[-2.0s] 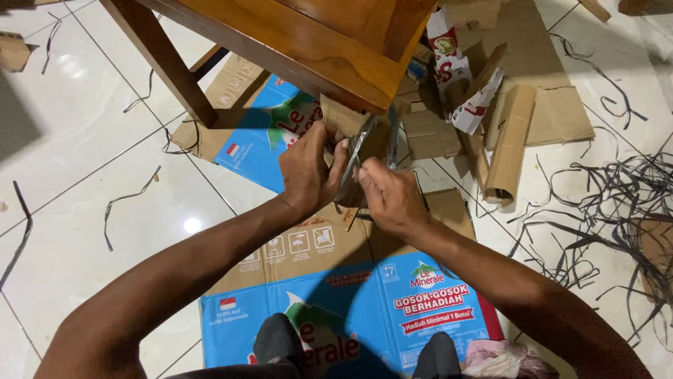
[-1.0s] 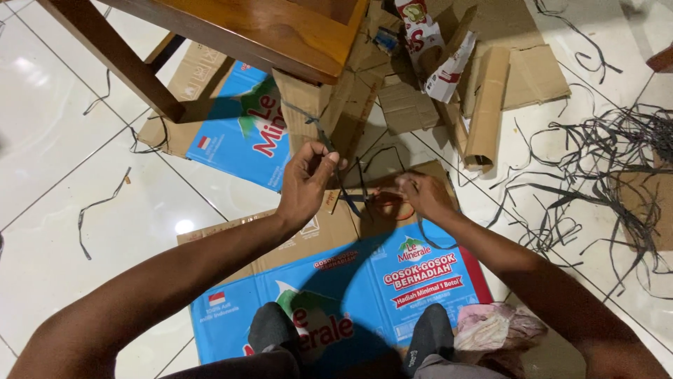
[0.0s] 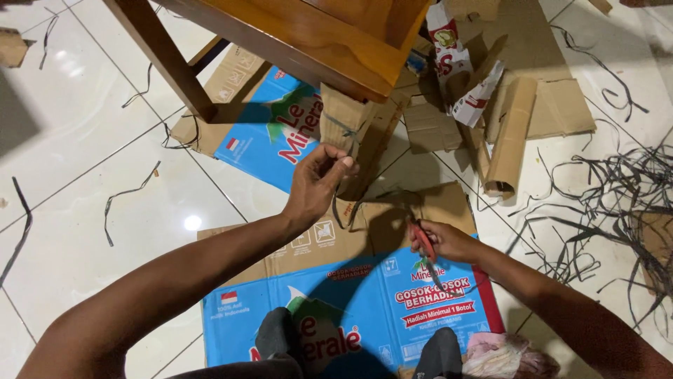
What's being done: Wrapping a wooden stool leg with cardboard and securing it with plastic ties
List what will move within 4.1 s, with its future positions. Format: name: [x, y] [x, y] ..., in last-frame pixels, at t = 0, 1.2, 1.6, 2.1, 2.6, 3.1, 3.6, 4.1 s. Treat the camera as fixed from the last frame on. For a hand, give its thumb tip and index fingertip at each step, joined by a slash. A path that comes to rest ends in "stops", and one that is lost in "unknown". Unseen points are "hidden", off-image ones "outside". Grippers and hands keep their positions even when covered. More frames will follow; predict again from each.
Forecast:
orange-handled scissors: [420, 233] [394, 193] [389, 190] [377, 180] [382, 185] [389, 226] [390, 246] [390, 246]
grey plastic tie length: [336, 211] [315, 231] [318, 233] [310, 232] [310, 232] [340, 216] [352, 211] [353, 198]
left hand: [352, 159]/[350, 158] [342, 161]/[342, 165] [342, 165]/[344, 170] [341, 167]/[341, 171] [338, 175]/[337, 179] [331, 200]/[332, 200] [346, 203]/[343, 201] [348, 176]/[324, 141]
right hand: [421, 252]/[412, 238] [392, 212]/[393, 196] [385, 204]/[383, 187] [376, 201]/[377, 176] [381, 203]/[384, 187] [397, 241]/[393, 223] [368, 211]/[357, 202] [389, 179]/[380, 187]

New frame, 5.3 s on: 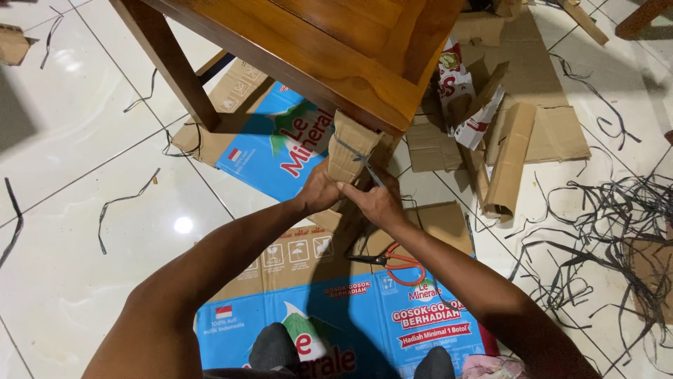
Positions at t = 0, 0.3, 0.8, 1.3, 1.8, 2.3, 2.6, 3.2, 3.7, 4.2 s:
grey plastic tie length: hidden hidden hidden [324, 177] [326, 179] [325, 182] [324, 184] [338, 193] [338, 192] [344, 194]
left hand: [350, 180]/[349, 164] [371, 190]/[355, 159] [356, 191]/[349, 155] [325, 181]/[330, 155] [324, 156]/[333, 148] [324, 160]/[327, 159] [313, 168]/[318, 173] [335, 201]/[334, 206] [339, 206]/[338, 211] [350, 227]/[349, 225]
right hand: [339, 187]/[370, 202] [353, 193]/[365, 213] [331, 187]/[340, 170] [344, 192]/[353, 167] [326, 187]/[327, 165] [331, 177]/[334, 177] [348, 200]/[359, 202] [366, 194]/[368, 184] [361, 192]/[363, 195] [369, 194]/[370, 198]

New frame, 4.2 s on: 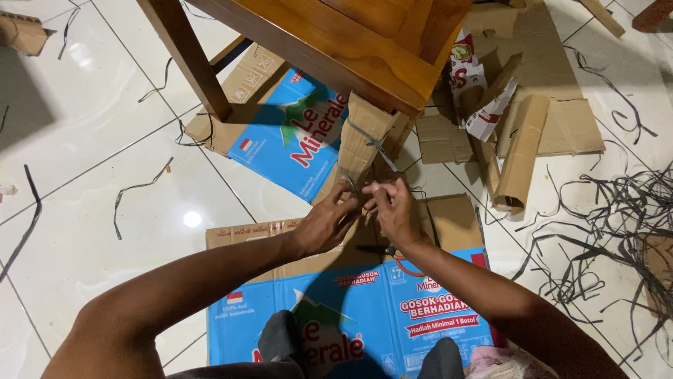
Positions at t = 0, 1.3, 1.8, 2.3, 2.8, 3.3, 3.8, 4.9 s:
grey plastic tie length: [352, 183] [348, 182] [349, 181] [345, 185] [343, 171] [348, 178] [354, 182] [357, 179]
left hand: [359, 215]/[358, 214] [355, 186]/[350, 195] [354, 180]/[351, 193] [347, 177]/[349, 183] [349, 179]/[350, 183] [353, 192]/[346, 198] [364, 206]/[350, 213] [367, 208]/[353, 210]
right hand: [377, 184]/[378, 188] [360, 190]/[353, 183] [355, 187]/[353, 186] [361, 185]/[359, 184] [356, 186]/[350, 181] [363, 189]/[354, 184] [376, 191]/[375, 192] [378, 195]/[379, 194]

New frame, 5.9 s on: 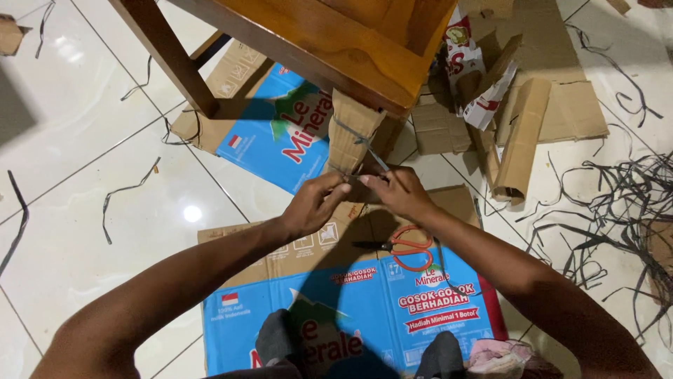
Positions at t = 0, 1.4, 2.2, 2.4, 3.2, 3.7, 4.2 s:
left hand: [348, 188]/[342, 199] [341, 187]/[342, 182] [344, 183]/[343, 178] [341, 183]/[342, 179] [342, 185]/[341, 181] [343, 187]/[340, 182] [340, 181]/[337, 176]
right hand: [368, 181]/[381, 195] [350, 189]/[350, 189] [349, 185]/[347, 180] [349, 185]/[349, 185] [352, 184]/[348, 181] [352, 186]/[349, 182] [350, 192]/[346, 187]

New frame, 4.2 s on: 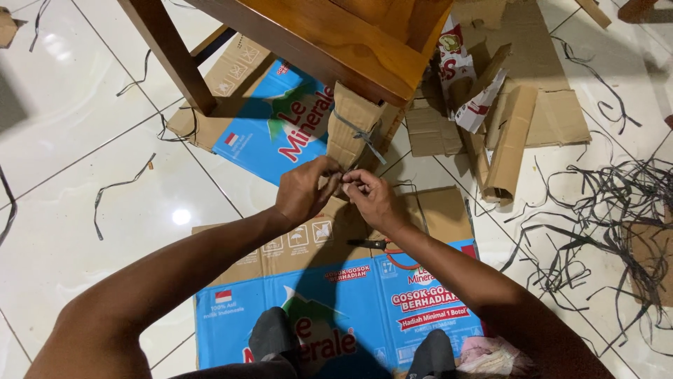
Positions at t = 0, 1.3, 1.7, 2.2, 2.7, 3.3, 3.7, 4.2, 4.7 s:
grey plastic tie length: [343, 177] [345, 178] [341, 178] [342, 179] [342, 175] [343, 173] [343, 173] [348, 173] [359, 172]
left hand: [338, 175]/[335, 170] [326, 178]/[330, 174] [330, 176]/[335, 179] [334, 186]/[330, 185] [323, 167]/[319, 164] [320, 164]/[317, 164] [321, 162]/[317, 162] [334, 187]/[327, 163] [342, 195]/[329, 188]
right hand: [347, 187]/[343, 182] [351, 188]/[353, 186] [351, 186]/[352, 183] [357, 187]/[358, 184] [369, 188]/[361, 185] [372, 189]/[368, 188] [377, 189]/[371, 184] [382, 179]/[390, 184] [444, 193]/[446, 194]

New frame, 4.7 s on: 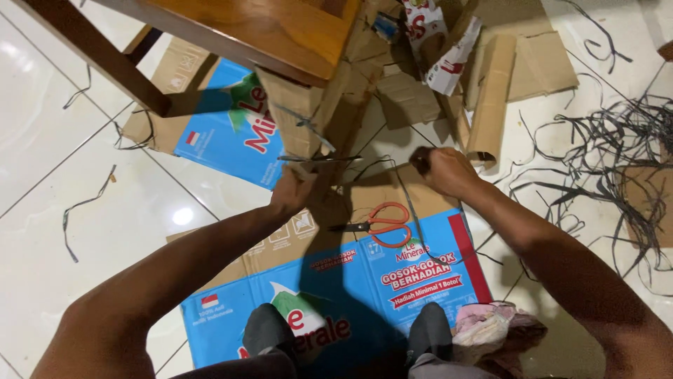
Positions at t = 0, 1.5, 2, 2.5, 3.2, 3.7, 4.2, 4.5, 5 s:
thin black plastic tie: hidden hidden hidden hidden [527, 218] [483, 187] [350, 200] [324, 183] [334, 190]
left hand: [313, 181]/[300, 175] [443, 219]/[434, 219] [485, 229]/[491, 224] [496, 232]/[508, 221] [513, 207]/[496, 214] [478, 186]/[468, 199] [341, 199]/[332, 216] [277, 186]/[265, 169] [291, 175]/[284, 134]
right hand: [420, 165]/[423, 165] [459, 231]/[455, 232] [531, 263]/[528, 257] [508, 245]/[508, 240] [544, 229]/[547, 228] [510, 192]/[504, 181] [359, 196]/[362, 197] [362, 151]/[364, 150] [332, 136]/[329, 136]

